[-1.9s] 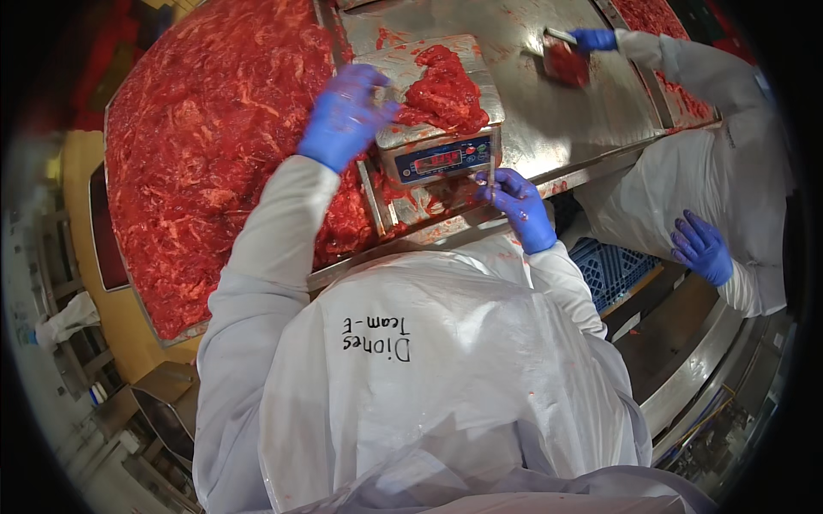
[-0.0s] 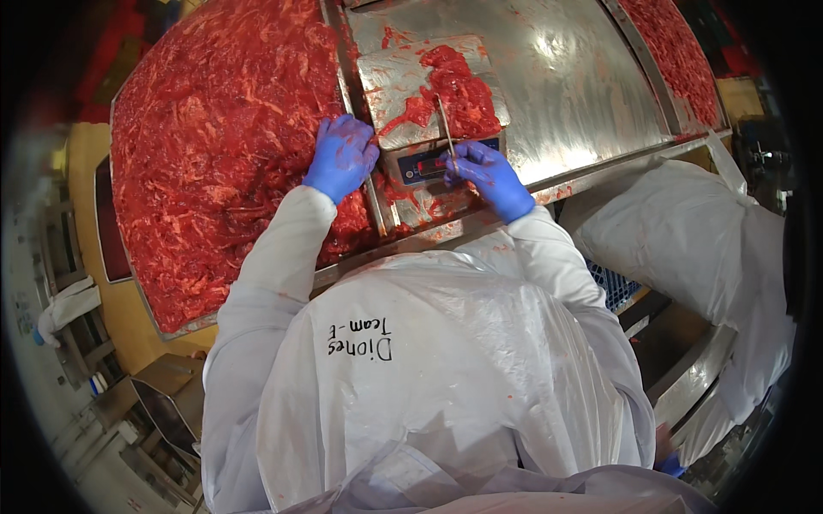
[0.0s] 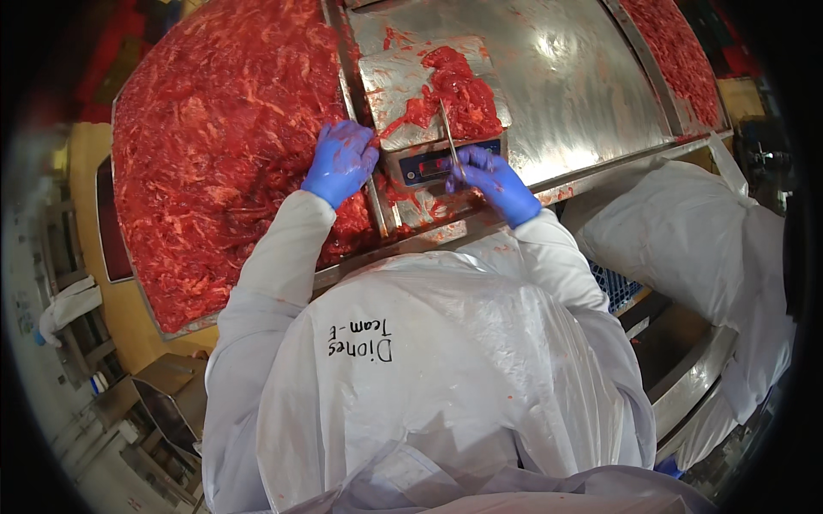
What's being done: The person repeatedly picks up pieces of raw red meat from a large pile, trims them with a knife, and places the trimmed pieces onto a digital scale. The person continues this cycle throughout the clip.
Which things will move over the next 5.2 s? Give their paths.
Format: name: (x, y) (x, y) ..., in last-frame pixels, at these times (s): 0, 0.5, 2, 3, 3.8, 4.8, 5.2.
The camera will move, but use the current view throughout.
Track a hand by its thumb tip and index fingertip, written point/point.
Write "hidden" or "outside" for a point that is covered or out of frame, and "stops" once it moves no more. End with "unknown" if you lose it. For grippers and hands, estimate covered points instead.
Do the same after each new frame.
metal scissors: (450, 140) (398, 203) (430, 145) (473, 84) (505, 150) (506, 44) (442, 195)
portion of raw red meat: (462, 95) (462, 95) (462, 95) (451, 77) (450, 90) (534, 61) (546, 66)
small raw meat trimming: (414, 114) (341, 179) hidden hidden hidden hidden hidden
left hand: (372, 149)/(367, 134) (307, 185)/(303, 174) (382, 138)/(386, 131) (419, 107)/(423, 66) (333, 122)/(338, 105) (296, 178)/(296, 158) (315, 149)/(316, 120)
right hand: (456, 170)/(448, 167) (420, 222)/(412, 216) (440, 157)/(431, 165) (452, 125)/(459, 118) (493, 189)/(490, 173) (484, 67)/(499, 46) (450, 220)/(449, 195)

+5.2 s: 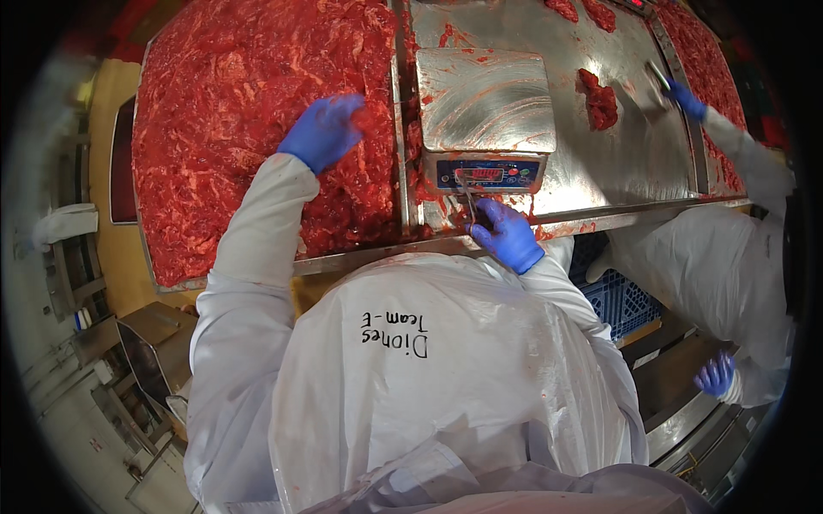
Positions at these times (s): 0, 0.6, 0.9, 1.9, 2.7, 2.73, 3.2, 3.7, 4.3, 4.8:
metal scissors: (469, 203) (494, 144) (520, 139) (431, 206) (472, 216) (458, 218) (480, 160) (436, 208) (567, 150) (476, 194)
left hand: (352, 131)/(360, 102) (456, 121)/(455, 101) (433, 120)/(430, 111) (325, 154)/(325, 141) (390, 157)/(390, 137) (391, 160)/(391, 140) (382, 195)/(383, 182) (370, 181)/(369, 175) (389, 127)/(382, 84) (367, 147)/(361, 117)
right hand: (473, 229)/(477, 204) (487, 182)/(484, 166) (520, 169)/(508, 167) (449, 240)/(439, 230) (487, 245)/(479, 238) (474, 243)/(469, 237) (471, 201)/(465, 190) (455, 237)/(450, 235) (548, 179)/(545, 167) (490, 231)/(483, 201)

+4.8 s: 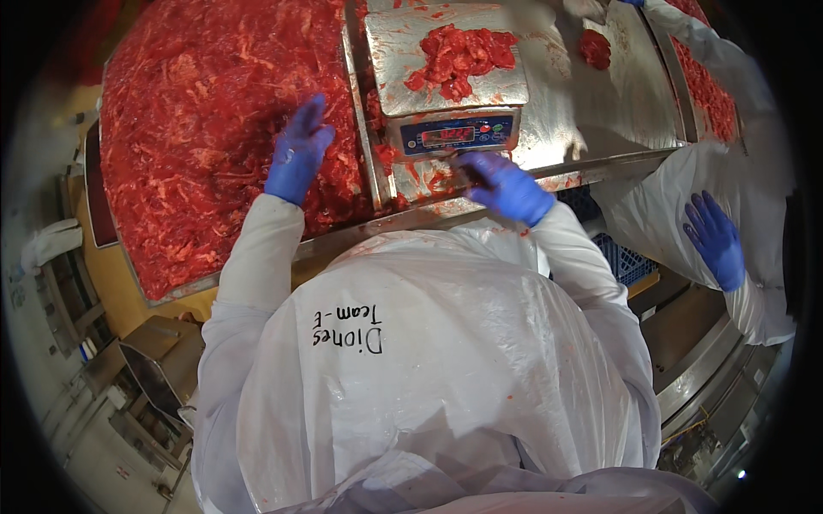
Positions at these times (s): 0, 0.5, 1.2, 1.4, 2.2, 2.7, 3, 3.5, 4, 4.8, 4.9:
metal scissors: (450, 158) (498, 162) (514, 64) (517, 32) (470, 162) (540, 115) (525, 114) (513, 126) (517, 122) (453, 101) (441, 107)
portion of raw red meat: (462, 58) (462, 58) (485, 45) (550, 55) hidden hidden hidden hidden hidden hidden hidden
left hand: (329, 123)/(320, 93) (337, 156)/(338, 130) (313, 205)/(312, 180) (311, 172)/(315, 158) (408, 70)/(407, 31) (380, 127)/(387, 113) (397, 54)/(381, 7) (370, 128)/(380, 102) (386, 78)/(383, 57) (407, 93)/(406, 81) (407, 110)/(405, 98)
right hand: (469, 195)/(459, 164) (515, 191)/(508, 177) (407, 71)/(418, 35) (486, 56)/(507, 32) (466, 186)/(473, 159) (514, 140)/(518, 118) (499, 144)/(503, 123) (490, 157)/(494, 133) (497, 154)/(499, 131) (450, 126)/(445, 107) (452, 151)/(448, 138)

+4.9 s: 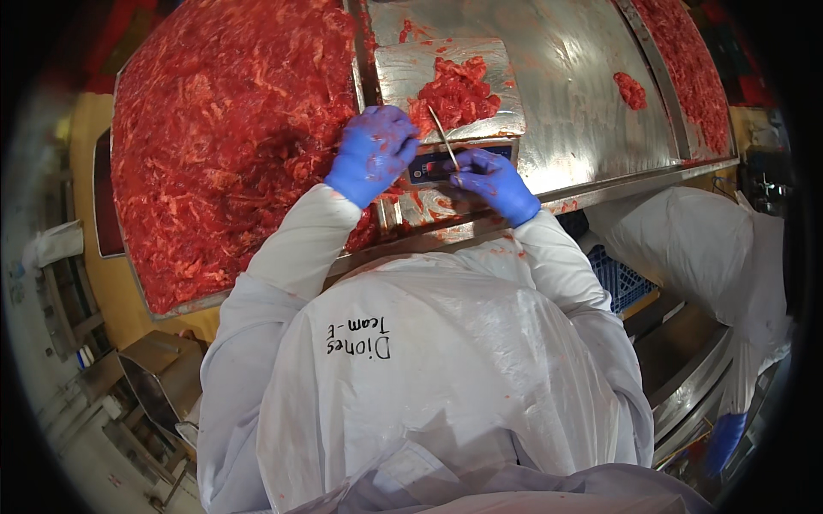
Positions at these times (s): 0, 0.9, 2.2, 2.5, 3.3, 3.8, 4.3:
metal scissors: (444, 139) (349, 151) (520, 172) (508, 177) (466, 129) (397, 212) (441, 116)
left hand: (412, 142)/(410, 130) (348, 195)/(351, 175) (353, 222)/(358, 209) (378, 200)/(382, 196) (394, 145)/(393, 134) (341, 126)/(334, 109) (398, 94)/(403, 79)
right hand: (454, 180)/(450, 168) (370, 170)/(362, 133) (500, 200)/(505, 177) (494, 199)/(498, 175) (471, 165)/(467, 156) (411, 226)/(408, 226) (459, 143)/(447, 145)

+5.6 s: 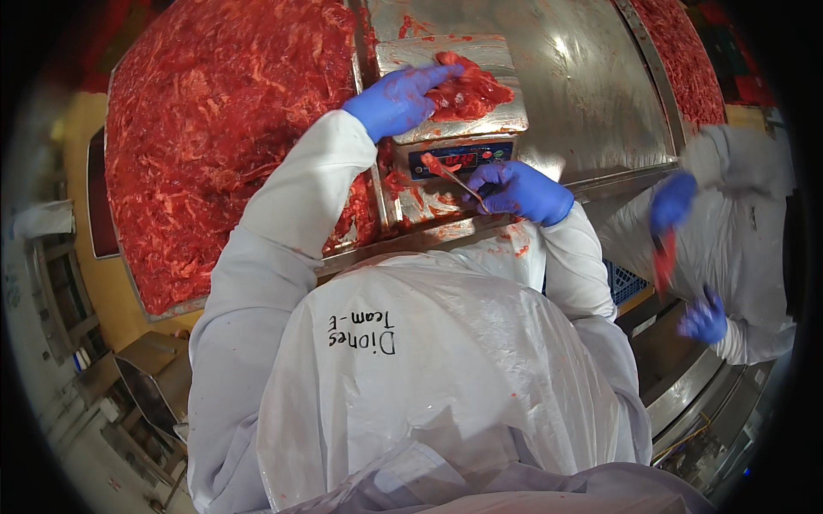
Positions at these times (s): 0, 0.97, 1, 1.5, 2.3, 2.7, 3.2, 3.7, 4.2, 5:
metal scissors: (463, 186) (437, 180) (435, 180) (445, 190) (447, 187) (446, 191) (443, 192) (457, 198) (488, 72) (473, 130)
portion of raw red meat: (467, 91) (563, 86) (563, 86) (563, 86) hidden hidden hidden hidden hidden hidden
portion of raw red meat: hidden hidden hidden (478, 95) (461, 91) (461, 91) (461, 91) (461, 91) (457, 83) (471, 88)
left hand: (418, 93)/(435, 56) (318, 147)/(312, 140) (321, 145)/(315, 136) (445, 97)/(450, 64) (379, 120)/(375, 106) (405, 146)/(410, 125) (378, 131)/(374, 119) (324, 130)/(317, 108) (429, 118)/(428, 68) (410, 136)/(411, 126)
right hand: (488, 215)/(476, 208) (437, 206)/(440, 167) (439, 213)/(441, 177) (447, 220)/(453, 191) (445, 219)/(453, 192) (446, 219)/(454, 191) (451, 218)/(451, 199) (472, 213)/(469, 199) (470, 119)/(467, 103) (494, 177)/(491, 158)

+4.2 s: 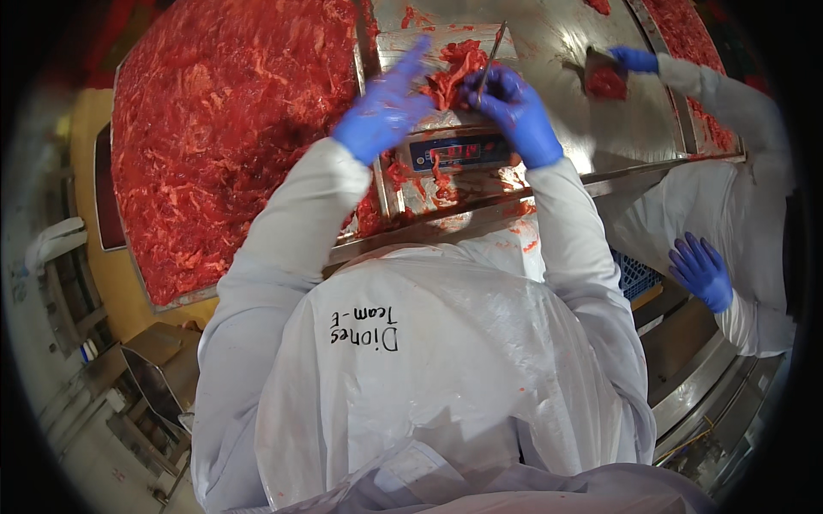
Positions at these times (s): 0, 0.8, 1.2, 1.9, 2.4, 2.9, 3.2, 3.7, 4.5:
metal scissors: (490, 62) (476, 121) (510, 169) (458, 204) (459, 154) (354, 174) (446, 204) (448, 210) (560, 102)
left hand: (431, 108)/(429, 58) (411, 127)/(412, 116) (420, 209)/(417, 206) (362, 159)/(360, 147) (357, 174)/(355, 161) (365, 168)/(363, 148) (335, 180)/(332, 166) (362, 210)/(364, 198) (366, 217)/(365, 211)
right hand: (472, 109)/(469, 93) (498, 169)/(495, 150) (520, 210)/(516, 197) (480, 230)/(480, 214) (465, 184)/(454, 172) (378, 201)/(364, 161) (457, 220)/(452, 205) (471, 221)/(462, 205) (533, 116)/(553, 98)

